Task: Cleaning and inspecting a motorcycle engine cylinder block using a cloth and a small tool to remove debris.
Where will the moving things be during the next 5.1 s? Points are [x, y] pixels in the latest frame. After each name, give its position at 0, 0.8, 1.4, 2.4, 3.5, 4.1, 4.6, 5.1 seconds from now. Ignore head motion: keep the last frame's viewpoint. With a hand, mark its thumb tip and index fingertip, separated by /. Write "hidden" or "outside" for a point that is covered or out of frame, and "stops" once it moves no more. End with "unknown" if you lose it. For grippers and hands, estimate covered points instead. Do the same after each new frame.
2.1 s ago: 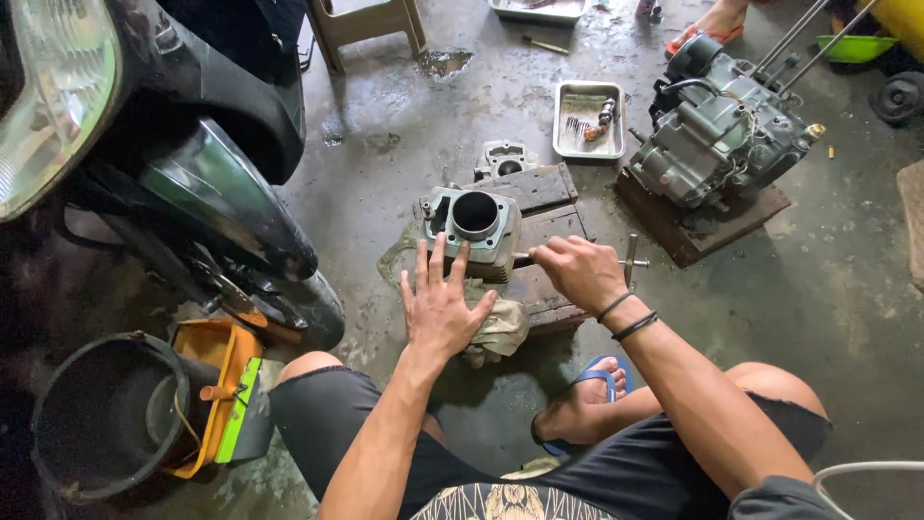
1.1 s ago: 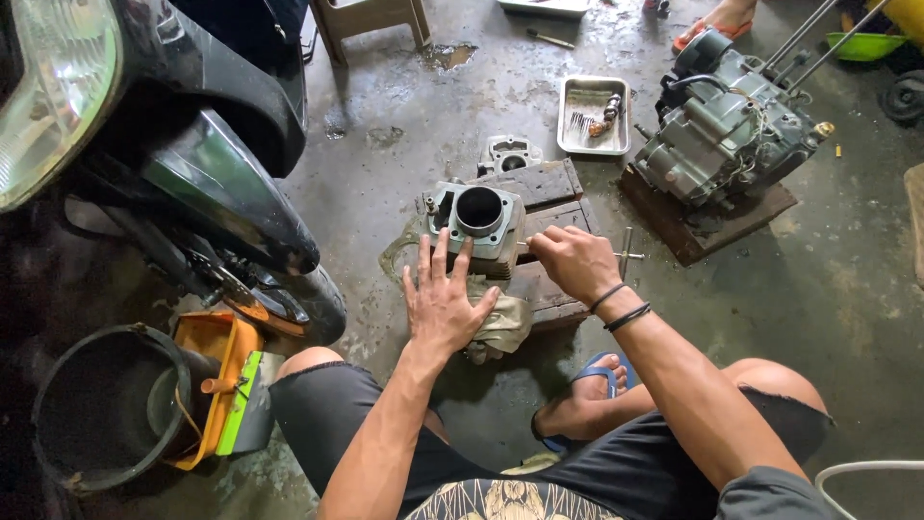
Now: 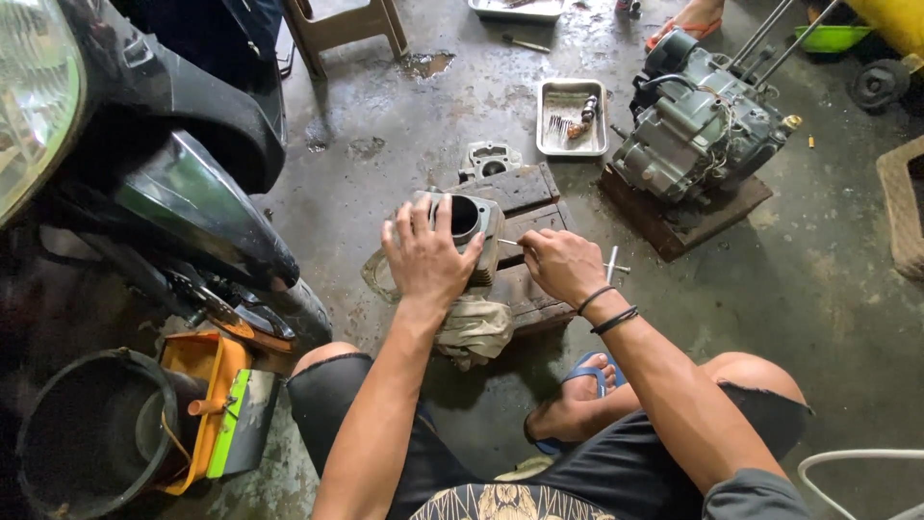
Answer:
left hand: [480, 238]/[447, 199] [480, 243]/[457, 200] [489, 316]/[460, 242] [485, 331]/[460, 241] stops

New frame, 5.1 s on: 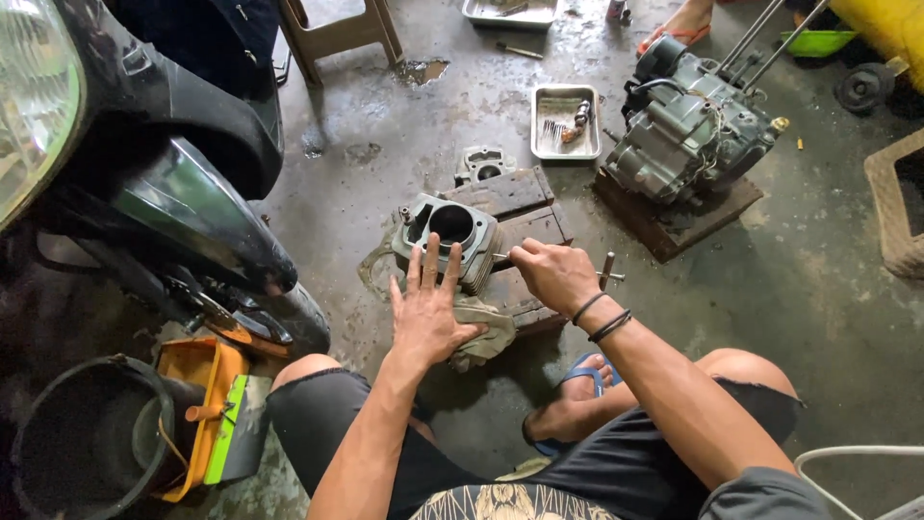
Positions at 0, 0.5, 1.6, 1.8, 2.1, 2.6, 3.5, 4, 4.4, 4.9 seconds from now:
right hand: [519, 258]/[522, 264] [533, 243]/[532, 246] [530, 252]/[530, 256] [535, 249]/[530, 251] stops

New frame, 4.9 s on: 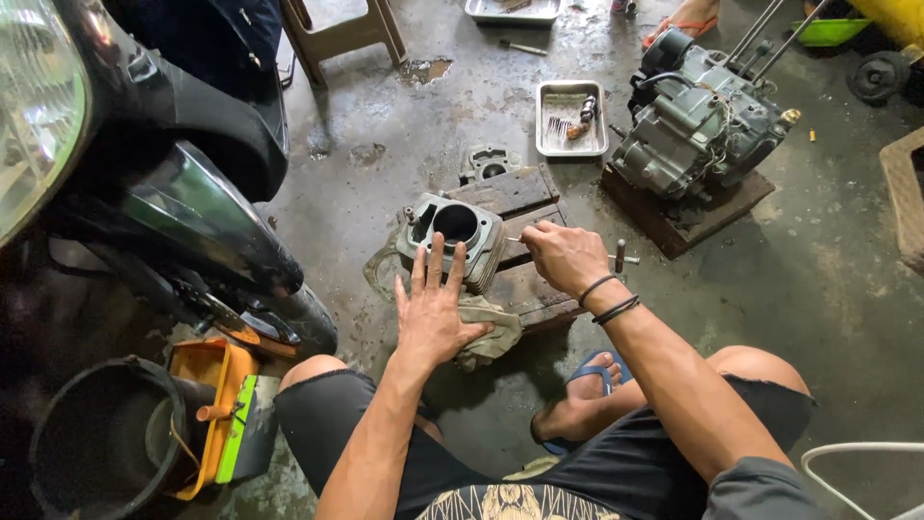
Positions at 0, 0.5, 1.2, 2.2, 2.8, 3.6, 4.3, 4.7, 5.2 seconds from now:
thin metal T-handle tool: [573, 250] [569, 253] [568, 256] [567, 264] [567, 261] [570, 253] [569, 256] [563, 266] [572, 253]
right hand: [534, 241]/[533, 244] [529, 246]/[529, 248] [527, 248]/[527, 252] [526, 256]/[526, 260] [531, 254]/[526, 257] [534, 244]/[531, 243] [530, 247]/[528, 250] [521, 260]/[517, 262] [533, 240]/[532, 241]

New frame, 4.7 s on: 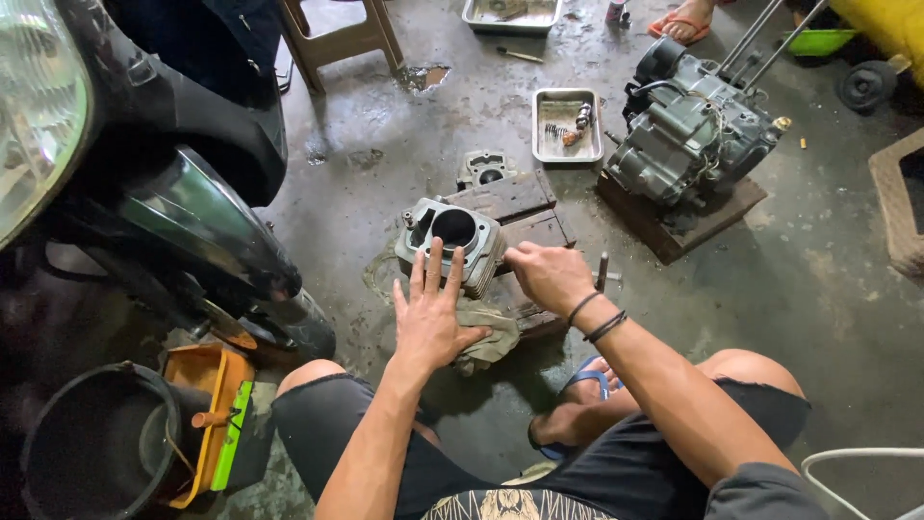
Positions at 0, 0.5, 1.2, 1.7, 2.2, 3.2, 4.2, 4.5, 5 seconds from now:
thin metal T-handle tool: [559, 269] [568, 255] [561, 260] [566, 252] [564, 250] [559, 259] stops
right hand: [518, 263]/[513, 264] [529, 243]/[528, 244] [522, 255]/[517, 255] [533, 246]/[530, 245] [530, 246]/[528, 248] [525, 253]/[523, 254] stops

